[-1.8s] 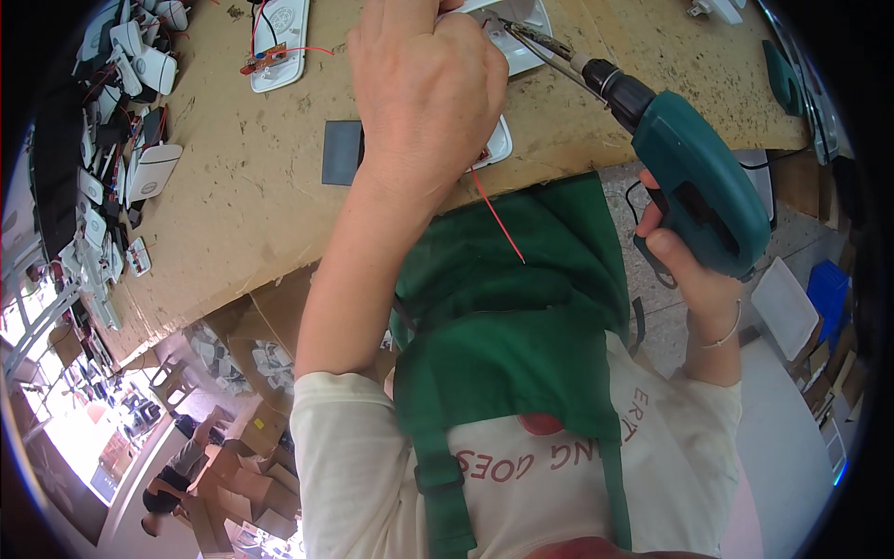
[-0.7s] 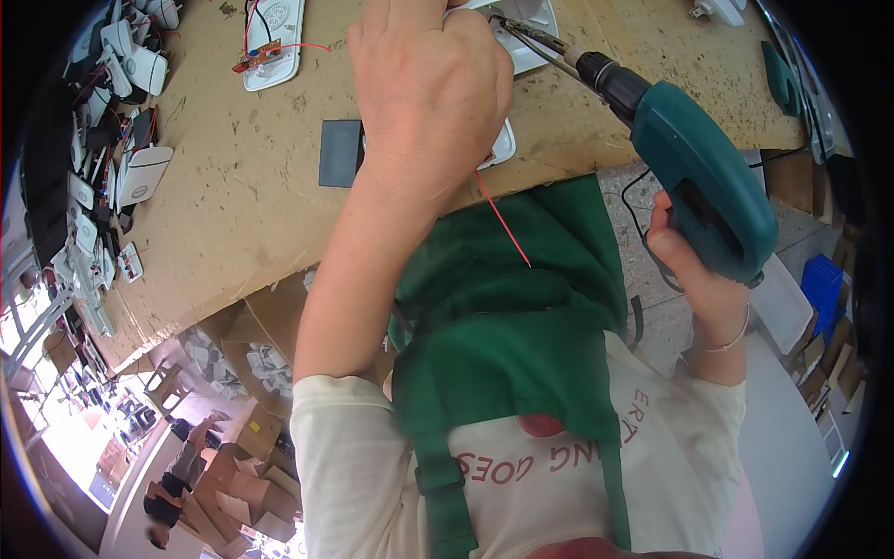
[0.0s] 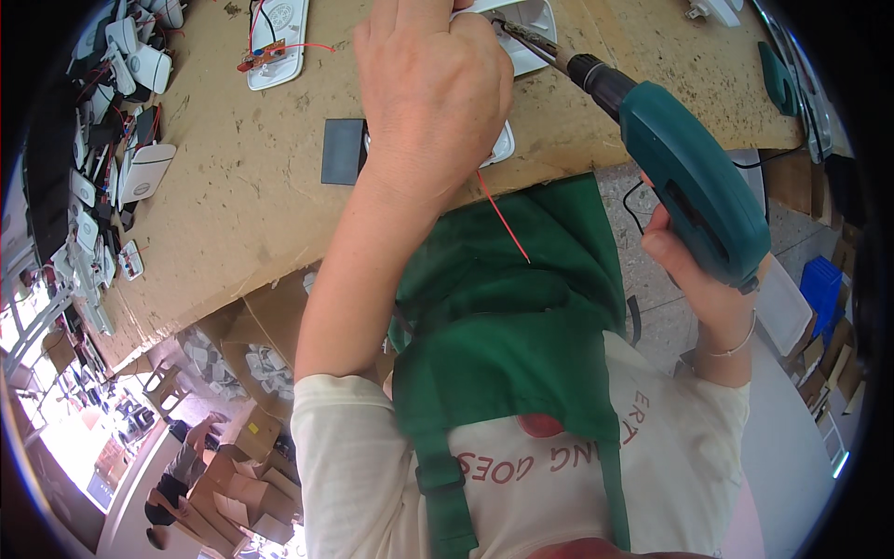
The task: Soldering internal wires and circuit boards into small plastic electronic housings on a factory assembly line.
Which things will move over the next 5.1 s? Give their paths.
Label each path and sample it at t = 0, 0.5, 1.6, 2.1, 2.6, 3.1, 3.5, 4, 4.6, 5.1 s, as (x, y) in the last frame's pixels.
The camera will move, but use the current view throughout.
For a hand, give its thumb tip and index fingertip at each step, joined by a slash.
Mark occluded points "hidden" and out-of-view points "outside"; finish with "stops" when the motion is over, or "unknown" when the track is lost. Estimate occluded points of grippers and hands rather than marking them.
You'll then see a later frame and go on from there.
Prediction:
teal soldering gun: (684, 168) (694, 173) (693, 167) (733, 196) (714, 192) (724, 192) (742, 200) (716, 195) (706, 166) (708, 158)
white plastic housing shell: (511, 31) (514, 33) (514, 32) (514, 30) (491, 32) (475, 39) (475, 39) (489, 41) (493, 37) (494, 35)
left hand: (505, 31)/(496, 32) (504, 35)/(494, 36) (484, 45)/(481, 42) (483, 41)/(480, 35) (467, 64)/(467, 41) (481, 142)/(504, 117) (486, 79)/(493, 71) (510, 62)/(509, 40) (475, 54)/(475, 42) (476, 55)/(470, 49)
right hand: (638, 240)/(671, 153) (642, 242)/(666, 198) (641, 238)/(663, 200) (683, 271)/(706, 184) (714, 266)/(658, 165) (725, 265)/(664, 161) (729, 269)/(694, 167) (680, 261)/(690, 176) (669, 237)/(677, 169) (669, 229)/(679, 170)

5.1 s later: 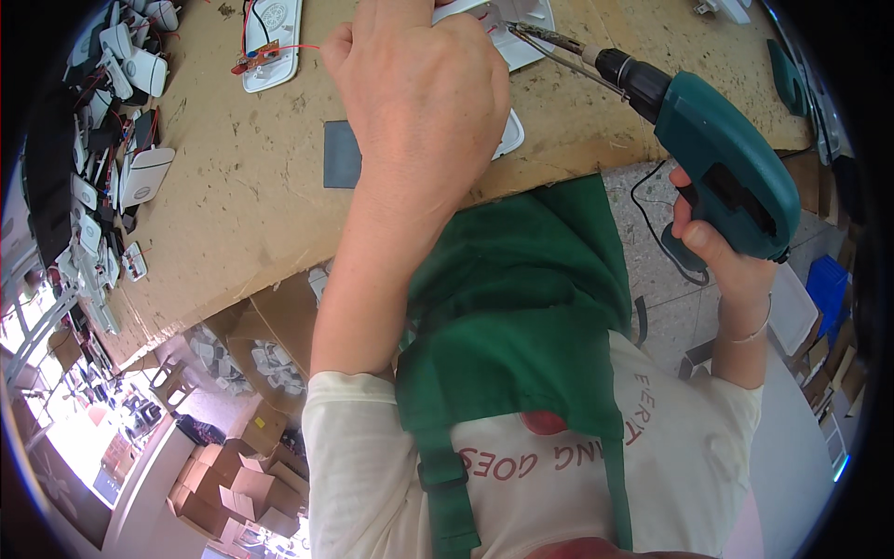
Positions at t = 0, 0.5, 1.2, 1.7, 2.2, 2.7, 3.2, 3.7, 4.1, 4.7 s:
left hand: (478, 48)/(472, 42) (480, 49)/(475, 51) (477, 49)/(473, 47) (503, 31)/(500, 27) (502, 34)/(495, 28) (485, 56)/(476, 57) (517, 47)/(506, 51) (516, 48)/(506, 52) (489, 56)/(479, 60) (485, 57)/(476, 59)
right hand: (679, 229)/(689, 168) (675, 229)/(689, 171) (675, 235)/(695, 192) (685, 244)/(704, 198) (687, 236)/(704, 187) (683, 234)/(700, 178) (686, 235)/(702, 181) (681, 239)/(702, 192) stops

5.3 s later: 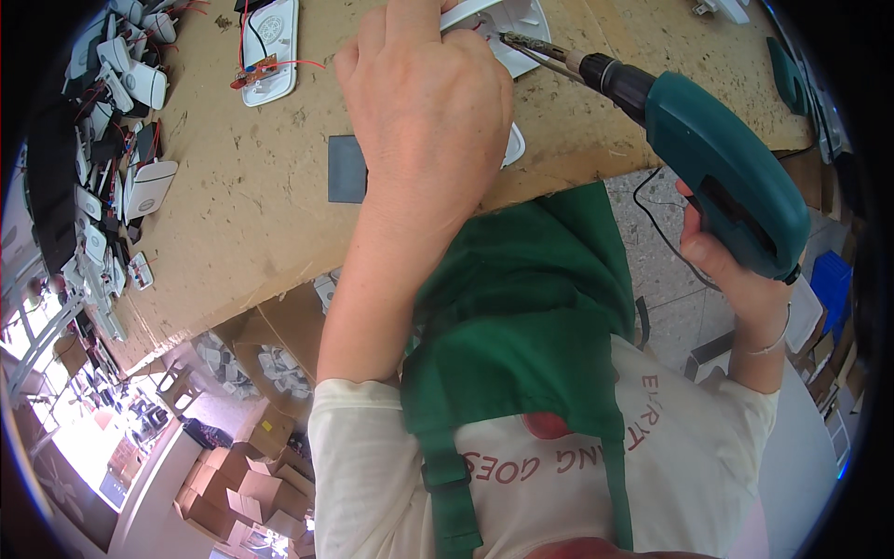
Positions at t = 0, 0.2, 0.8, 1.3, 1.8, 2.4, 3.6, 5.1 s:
teal soldering gun: (718, 164) (712, 162) (719, 168) (712, 167) (717, 169) (764, 196) (747, 177) (665, 107)
white plastic housing shell: (497, 28) (498, 28) (497, 27) (498, 28) (497, 28) (483, 33) outside hidden
white cover with wired circuit board and battery: (513, 144) (513, 144) (513, 144) (513, 144) (513, 144) (487, 138) outside hidden
white cover with wired circuit board and battery: (268, 56) (268, 56) (268, 56) (268, 56) (268, 56) (268, 56) (268, 56) (286, 94)
white plastic housing shell: hidden hidden hidden hidden hidden hidden outside (520, 71)
left hand: (483, 62)/(474, 64) (483, 63)/(474, 64) (482, 62)/(472, 63) (482, 61)/(470, 60) (483, 60)/(471, 58) (487, 31)/(482, 39) outside (325, 97)/(292, 80)
right hand: (676, 244)/(696, 200) (669, 243)/(692, 206) (677, 244)/(696, 204) (665, 243)/(685, 206) (672, 246)/(692, 206) (720, 279)/(736, 182) (732, 251)/(715, 154) (675, 144)/(615, 52)

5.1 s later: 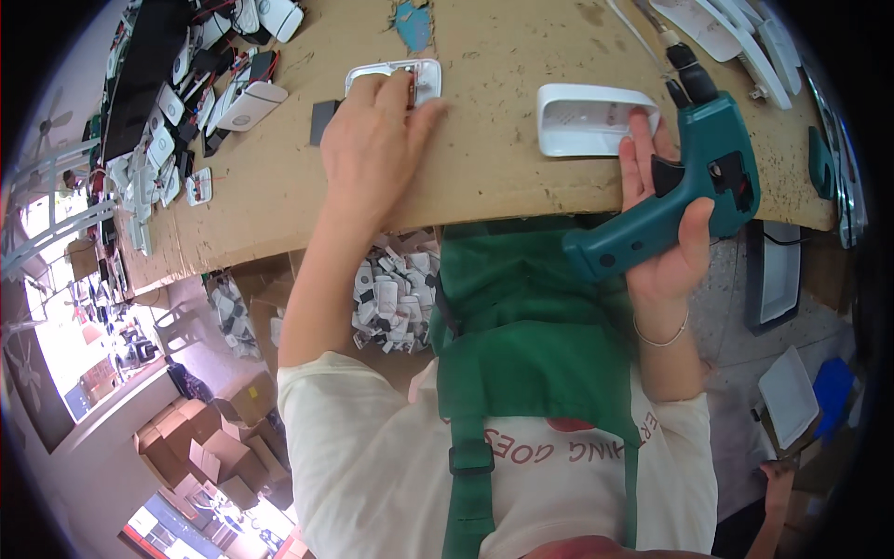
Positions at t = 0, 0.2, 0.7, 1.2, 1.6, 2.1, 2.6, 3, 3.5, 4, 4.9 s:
teal soldering gun: (710, 170) (717, 174) (733, 183) (699, 138) (683, 128) (750, 190) (714, 269) (706, 265) (707, 253) stops
white cover with wired circuit board and battery: (397, 84) (419, 94) (426, 102) (524, 193) (559, 198) (555, 174) stops
white plastic housing shell: (595, 120) (609, 116) (636, 107) (592, 74) (565, 78) (569, 87) (571, 89) (574, 89) (579, 94) stops
left hand: (427, 98)/(402, 74) (427, 118)/(431, 92) (459, 61)/(456, 54) (535, 138)/(553, 118) (577, 135)/(584, 120) (577, 102)/(580, 80) (549, 96)/(557, 86) (544, 94)/(552, 84) (542, 91)/(552, 86) (572, 88)/(578, 85) (573, 87)/(578, 86)

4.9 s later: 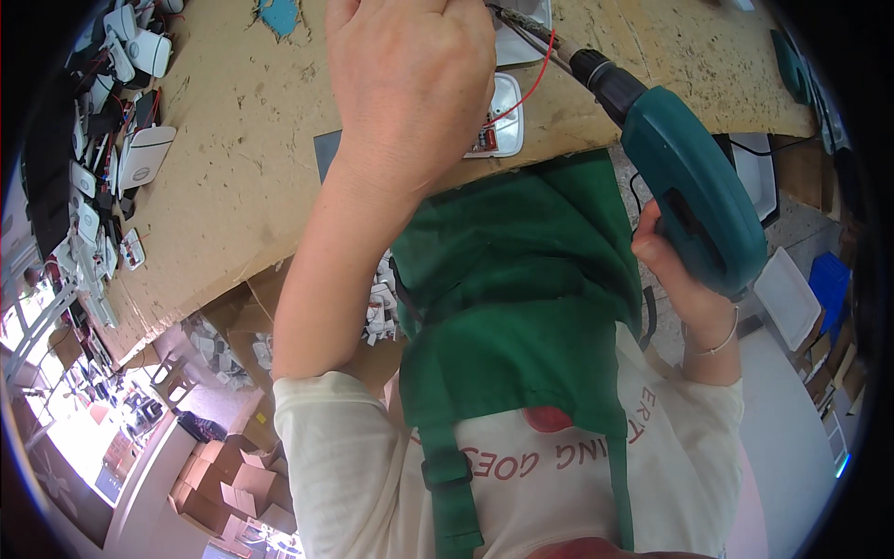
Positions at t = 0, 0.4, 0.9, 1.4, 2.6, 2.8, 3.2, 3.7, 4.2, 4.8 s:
teal soldering gun: (687, 176) (689, 181) (689, 177) (682, 174) (686, 174) (682, 176) (680, 175) (688, 176) (684, 175) (717, 221)
right hand: (636, 235)/(646, 216) (627, 243)/(648, 181) (630, 243)/(642, 186) (632, 239)/(645, 186) (617, 242)/(643, 206) (618, 241)/(656, 161) (613, 244)/(657, 149) (621, 245)/(646, 203) (620, 243)/(647, 198) (656, 287)/(678, 205)

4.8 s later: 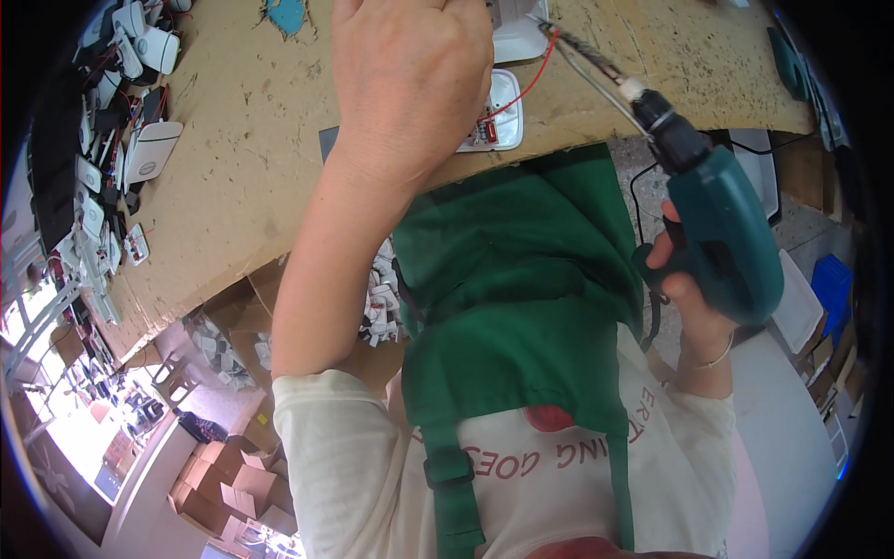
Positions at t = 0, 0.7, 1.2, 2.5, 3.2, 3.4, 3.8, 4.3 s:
teal soldering gun: (717, 217) (743, 190) (746, 207) (688, 218) (731, 219) (734, 219) (740, 213) (711, 176)
white cover with wired circuit board and battery: (490, 115) (490, 115) (382, 104) (482, 118) (482, 118) (482, 118) (456, 108) (423, 98)
white plastic housing shell: (508, 24) (509, 24) (448, 29) (438, 27) (457, 22) stops
left hand: (487, 20)/(494, 12) (460, 22)/(466, 15) (524, 93)/(522, 80) (549, 81)/(532, 85) (478, 71)/(471, 60) (474, 57)/(455, 27) (523, 111)/(523, 89) (360, 95)/(348, 72)
right hand: (656, 284)/(677, 202) (726, 260)/(706, 156) (740, 267)/(722, 177) (689, 259)/(660, 197) (737, 271)/(711, 192) (736, 276)/(712, 191) (750, 268)/(716, 179) (736, 226)/(673, 134)

